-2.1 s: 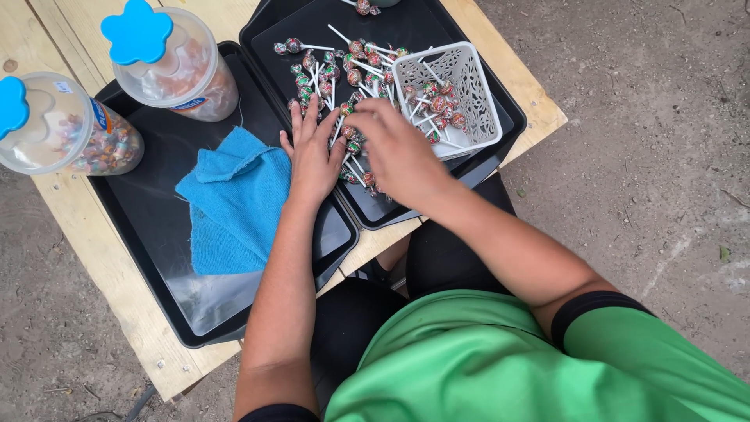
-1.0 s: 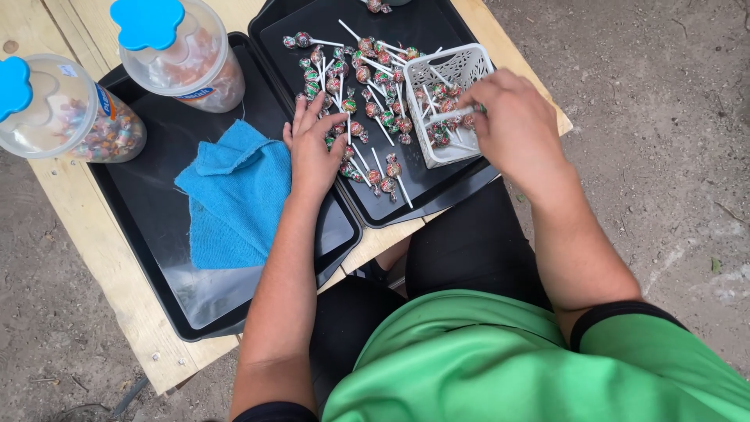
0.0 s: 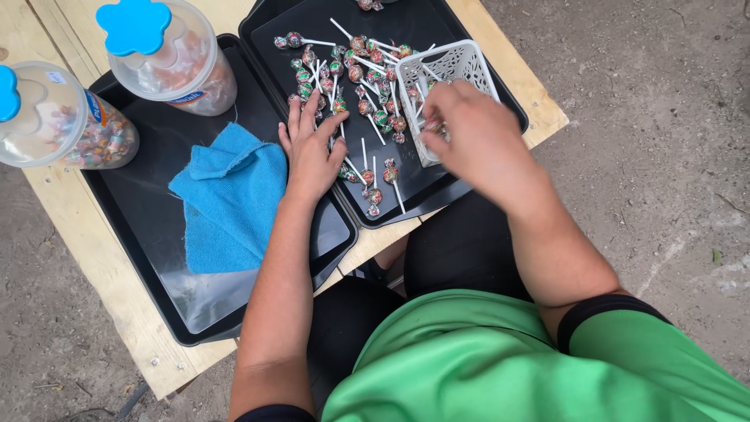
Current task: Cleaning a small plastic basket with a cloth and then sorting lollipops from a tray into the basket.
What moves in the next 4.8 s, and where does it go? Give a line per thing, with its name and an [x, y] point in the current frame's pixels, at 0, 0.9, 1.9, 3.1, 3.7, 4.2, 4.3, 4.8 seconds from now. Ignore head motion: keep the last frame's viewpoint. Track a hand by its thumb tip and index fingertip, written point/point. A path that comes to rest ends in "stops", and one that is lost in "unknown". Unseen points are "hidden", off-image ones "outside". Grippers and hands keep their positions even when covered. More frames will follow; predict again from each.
white plastic basket: [445, 96] [445, 96] [445, 96] [445, 96] [445, 96] [458, 104] [458, 102] [470, 99]
left hand: [340, 144]/[348, 118] [338, 143]/[348, 117] [327, 129]/[327, 127] [341, 151]/[339, 126] [339, 144]/[332, 125] [350, 137]/[336, 128] [345, 133]/[338, 125] [489, 112]/[465, 98]
right hand: [427, 138]/[433, 120] [438, 90]/[437, 92] [358, 132]/[346, 112] [359, 120]/[346, 103] [359, 145]/[349, 126] [493, 79]/[489, 58] [484, 90]/[491, 59] [496, 98]/[487, 70]

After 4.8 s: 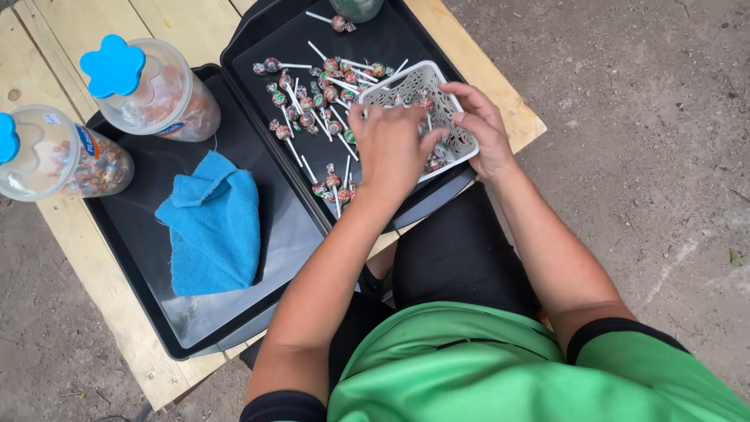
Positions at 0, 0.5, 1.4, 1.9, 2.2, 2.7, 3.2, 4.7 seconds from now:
left hand: [447, 130]/[425, 117] [332, 139]/[342, 127] [320, 111]/[335, 95] [349, 114]/[351, 95] [360, 97]/[379, 84] [348, 118]/[342, 112] [323, 99]/[330, 87] [345, 125]/[344, 118]
right hand: [453, 116]/[444, 89] [456, 129]/[445, 90] stops

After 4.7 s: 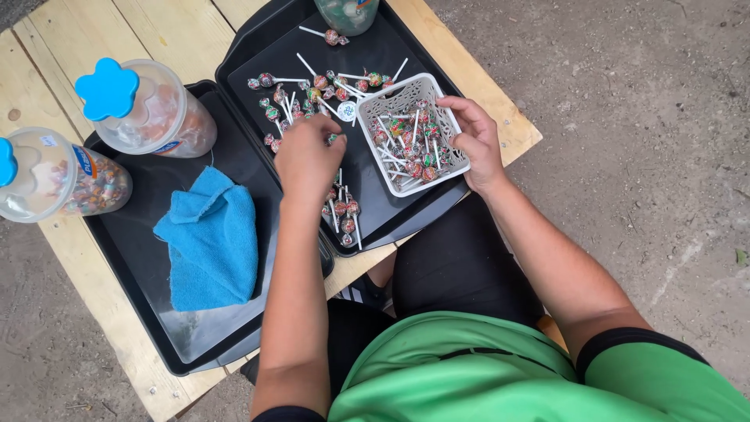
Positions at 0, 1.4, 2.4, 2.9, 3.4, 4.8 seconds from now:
left hand: [339, 141]/[338, 134] [300, 89]/[309, 79] [363, 95]/[391, 91] [345, 115]/[350, 108] [359, 112]/[366, 100] [375, 155]/[387, 150]

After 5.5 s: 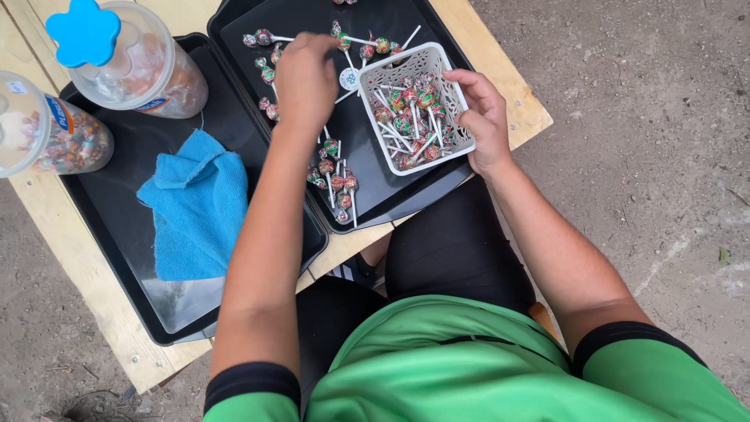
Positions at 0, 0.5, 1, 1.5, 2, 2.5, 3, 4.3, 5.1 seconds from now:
yellow-green wrapped lollipop: [381, 45] [381, 45] [381, 45] [381, 45] [362, 18] hidden hidden hidden hidden
red wrapped lollipop: [366, 53] [366, 53] [366, 53] [366, 53] [366, 53] [356, 60] [349, 65] hidden hidden
green and red wrapped lollipop: [342, 42] [328, 58] hidden hidden hidden hidden hidden hidden hidden
left hand: [321, 66]/[337, 44] [322, 69]/[327, 31] [409, 126]/[398, 65] [348, 42]/[358, 25] [365, 25]/[362, 9] [407, 71]/[408, 75] [339, 80]/[347, 62] [338, 44]/[343, 26] [373, 89]/[387, 85]

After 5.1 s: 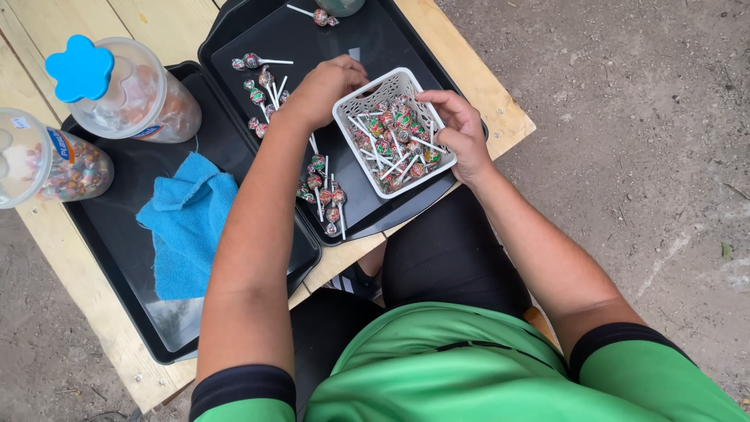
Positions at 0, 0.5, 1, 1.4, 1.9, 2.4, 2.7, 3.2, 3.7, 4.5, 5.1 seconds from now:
green wrapped lollipop: hidden hidden [297, 117] [344, 156] hidden hidden hidden hidden hidden hidden hidden
left hand: [358, 104]/[371, 99] [361, 70]/[361, 61] [280, 107]/[290, 105] [305, 107]/[296, 99] [359, 156]/[339, 145] [359, 119]/[344, 90] [317, 174]/[316, 177] [331, 114]/[331, 113] [313, 175]/[304, 161] [382, 95]/[368, 87] [407, 175]/[387, 133]
right hand: [436, 143]/[420, 100] [427, 129]/[421, 101] stops

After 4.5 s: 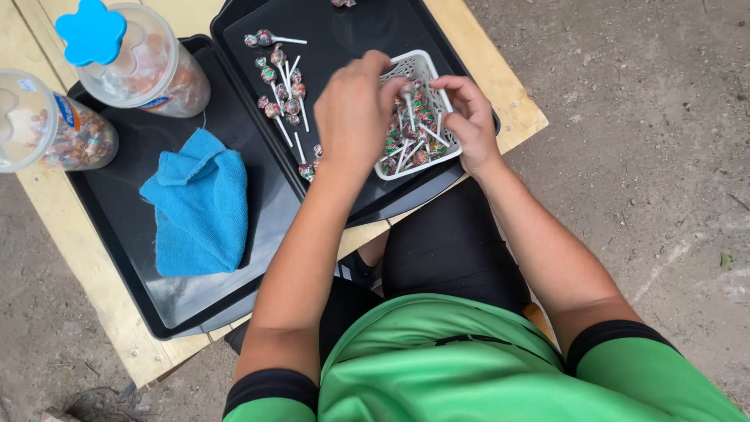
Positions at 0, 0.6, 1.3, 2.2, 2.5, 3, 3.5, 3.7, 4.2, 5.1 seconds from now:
white plastic basket: [412, 114] [403, 114] [400, 115] [391, 117] [389, 124] stops
left hand: [399, 81]/[385, 72] [418, 165]/[400, 121] [392, 147]/[369, 120] [388, 148]/[389, 133] [282, 121]/[253, 91] [301, 130]/[272, 97] [289, 123]/[255, 97] [294, 124]/[245, 98] [291, 141]/[270, 92] [306, 142]/[309, 129]
right hand: [444, 121]/[434, 86] [445, 122]/[432, 86] [428, 124]/[432, 126] [400, 138]/[397, 128] [346, 38]/[319, 16] [354, 40]/[340, 38] [291, 79]/[284, 68] [258, 81]/[238, 53] [305, 91]/[276, 91] [327, 161]/[317, 130]

